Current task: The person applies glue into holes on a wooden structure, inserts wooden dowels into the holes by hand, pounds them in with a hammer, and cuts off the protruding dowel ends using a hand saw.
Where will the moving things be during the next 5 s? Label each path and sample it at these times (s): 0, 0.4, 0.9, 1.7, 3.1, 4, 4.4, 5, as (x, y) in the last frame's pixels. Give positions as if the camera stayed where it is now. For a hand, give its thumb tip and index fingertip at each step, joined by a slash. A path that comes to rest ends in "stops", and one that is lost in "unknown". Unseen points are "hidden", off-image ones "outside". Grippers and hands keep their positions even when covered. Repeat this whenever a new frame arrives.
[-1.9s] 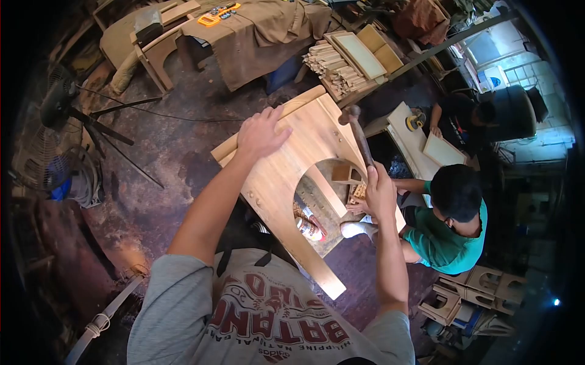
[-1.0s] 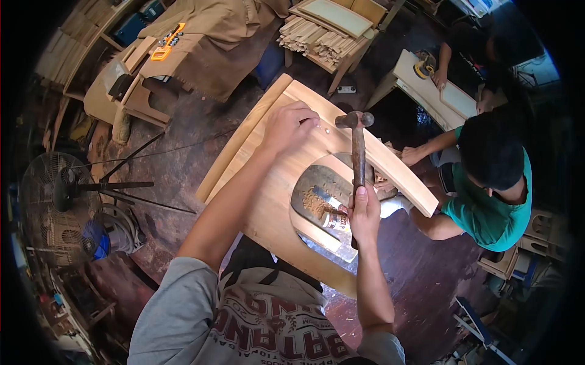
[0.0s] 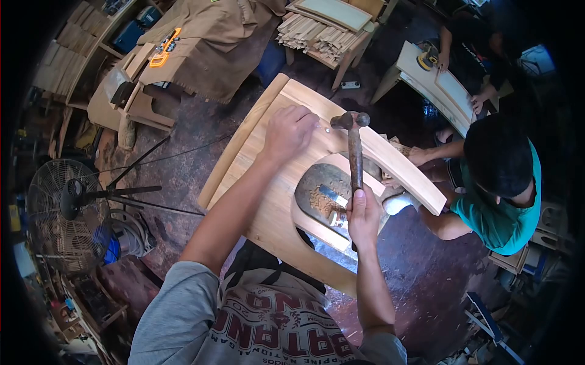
ball-peen hammer with wooden handle: (356, 162) (353, 161) (350, 154) (358, 140) (392, 207) (390, 263) (382, 277) (392, 262)
left hand: (314, 121)/(315, 120) (315, 123)/(316, 121) (298, 120)/(297, 105) (271, 125)/(257, 102) (321, 123)/(320, 121) (322, 196)/(322, 194) (324, 211)/(325, 210) (324, 213)/(325, 213)
right hand: (360, 187)/(350, 184) (357, 185)/(349, 183) (354, 182)/(355, 174) (358, 172)/(360, 160) (394, 237)/(391, 227) (392, 278)/(389, 275) (382, 287)/(374, 290) (391, 277)/(384, 278)

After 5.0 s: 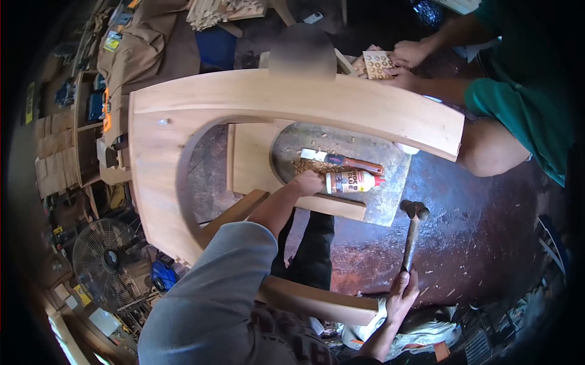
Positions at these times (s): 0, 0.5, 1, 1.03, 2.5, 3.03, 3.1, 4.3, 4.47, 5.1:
ball-peen hammer with wooden handle: (411, 242) (420, 265) (268, 223) (267, 224) (279, 241) (285, 237) (275, 233) (122, 164) (146, 160) (138, 174)
small wooden dowel: hidden hidden (126, 222) (125, 222) (152, 126) stops
left hand: (315, 183)/(317, 182) (249, 230)/(263, 209) (100, 242)/(94, 231) (100, 242)/(94, 230) (136, 135)/(121, 111) (137, 137)/(123, 114) (137, 137)/(123, 114) (117, 171)/(105, 153) (117, 171)/(106, 152) (117, 172)/(113, 162)
right hand: (407, 270)/(403, 267) (409, 322)/(416, 285) (284, 290)/(289, 256) (281, 289)/(286, 255) (291, 301)/(294, 269) (296, 298)/(300, 264) (288, 296)/(292, 261) (139, 219)/(148, 191) (158, 201)/(170, 175) (155, 220)/(167, 196)

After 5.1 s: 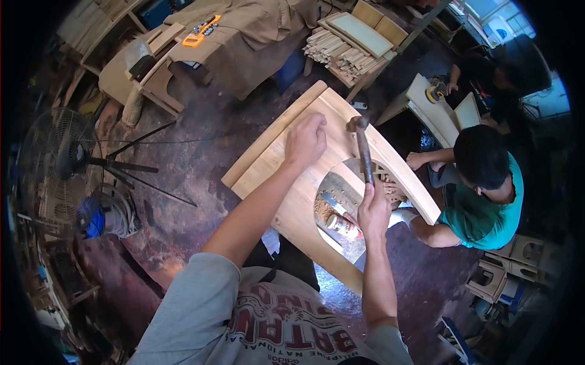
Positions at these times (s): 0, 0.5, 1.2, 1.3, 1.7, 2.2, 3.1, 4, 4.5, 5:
ball-peen hammer with wooden handle: (365, 155) (366, 205) (309, 255) (314, 261) (307, 250) (306, 253) (306, 241) (294, 220) (299, 220) (305, 214)
left hand: (318, 126)/(323, 118) (295, 141)/(304, 133) (284, 154)/(290, 142) (284, 155)/(289, 143) (283, 153)/(290, 141) (284, 149)/(291, 136) (284, 147)/(291, 135) (274, 126)/(277, 114) (266, 116)/(273, 109) (271, 118)/(275, 113)
right hand: (373, 184)/(373, 178) (336, 245)/(342, 234) (270, 283)/(281, 276) (270, 287)/(281, 279) (274, 279)/(283, 274) (265, 279)/(277, 272) (284, 271)/(291, 264) (316, 243)/(318, 230) (322, 245)/(326, 235) (338, 241)/(341, 236)

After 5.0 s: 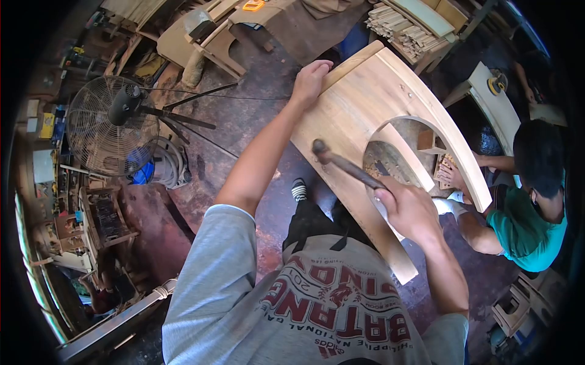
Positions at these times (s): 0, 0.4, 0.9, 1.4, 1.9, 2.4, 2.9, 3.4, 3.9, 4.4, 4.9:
ball-peen hammer with wooden handle: (354, 171) (411, 193) (409, 186) stops
small hand saw with red-brown handle: hidden (396, 180) (396, 180) (399, 183) (360, 220) (298, 209) (304, 209) (306, 213) (307, 210) (235, 246) (421, 229)
left hand: (326, 64)/(331, 61) (334, 68)/(331, 73) (319, 65)/(321, 69) (327, 69)/(328, 70) (253, 143)/(254, 133) (361, 270)/(369, 254) (376, 277)/(395, 240) (375, 277)/(391, 238) (377, 276)/(382, 240) (380, 279)/(397, 240) (369, 261)/(372, 255)
right hand: (382, 191)/(387, 188) (423, 199)/(423, 198) (412, 189)/(416, 180) (412, 199)/(413, 192) (366, 256)/(363, 238) (292, 225)/(304, 210) (295, 227)/(314, 212) (294, 236)/(313, 220) (297, 230)/(314, 213) (268, 267)/(267, 250) (415, 248)/(425, 224)

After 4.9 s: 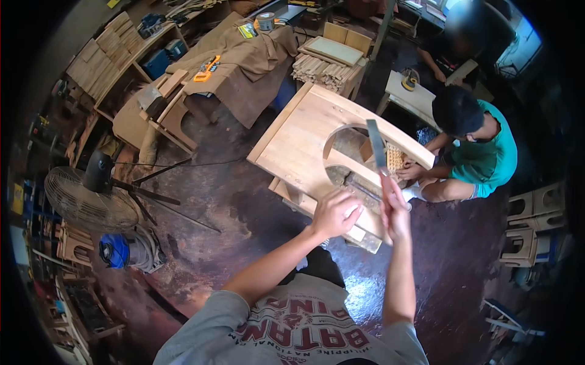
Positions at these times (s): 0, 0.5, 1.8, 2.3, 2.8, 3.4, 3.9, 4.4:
small hand saw with red-brown handle: (382, 167) (357, 127) (360, 127) (361, 129) (362, 130) (358, 122) (360, 129) (363, 119)
left hand: (360, 206)/(360, 202) (377, 206)/(376, 202) (393, 217)/(391, 212) stops
right hand: (389, 191)/(387, 177) (362, 142)/(361, 132) (366, 141)/(364, 130) (369, 145)/(367, 133) (368, 142)/(365, 130) (363, 138)/(363, 126) (364, 143)/(363, 130) (367, 136)/(366, 125)

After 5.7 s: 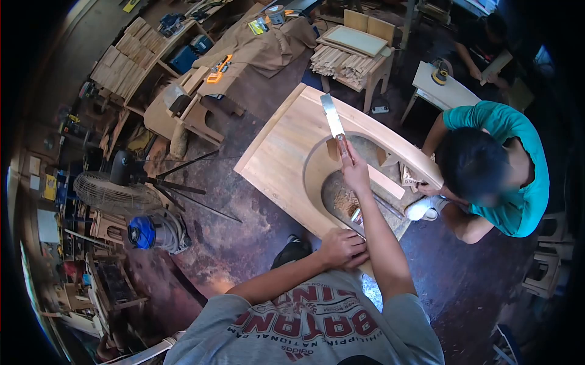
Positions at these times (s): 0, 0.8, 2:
small hand saw with red-brown handle: (338, 133) (332, 145) (378, 209)
left hand: (365, 253)/(365, 247) (365, 251)/(364, 246) (214, 147)/(213, 146)
right hand: (343, 152)/(347, 137) (341, 160)/(341, 145) (396, 216)/(398, 208)

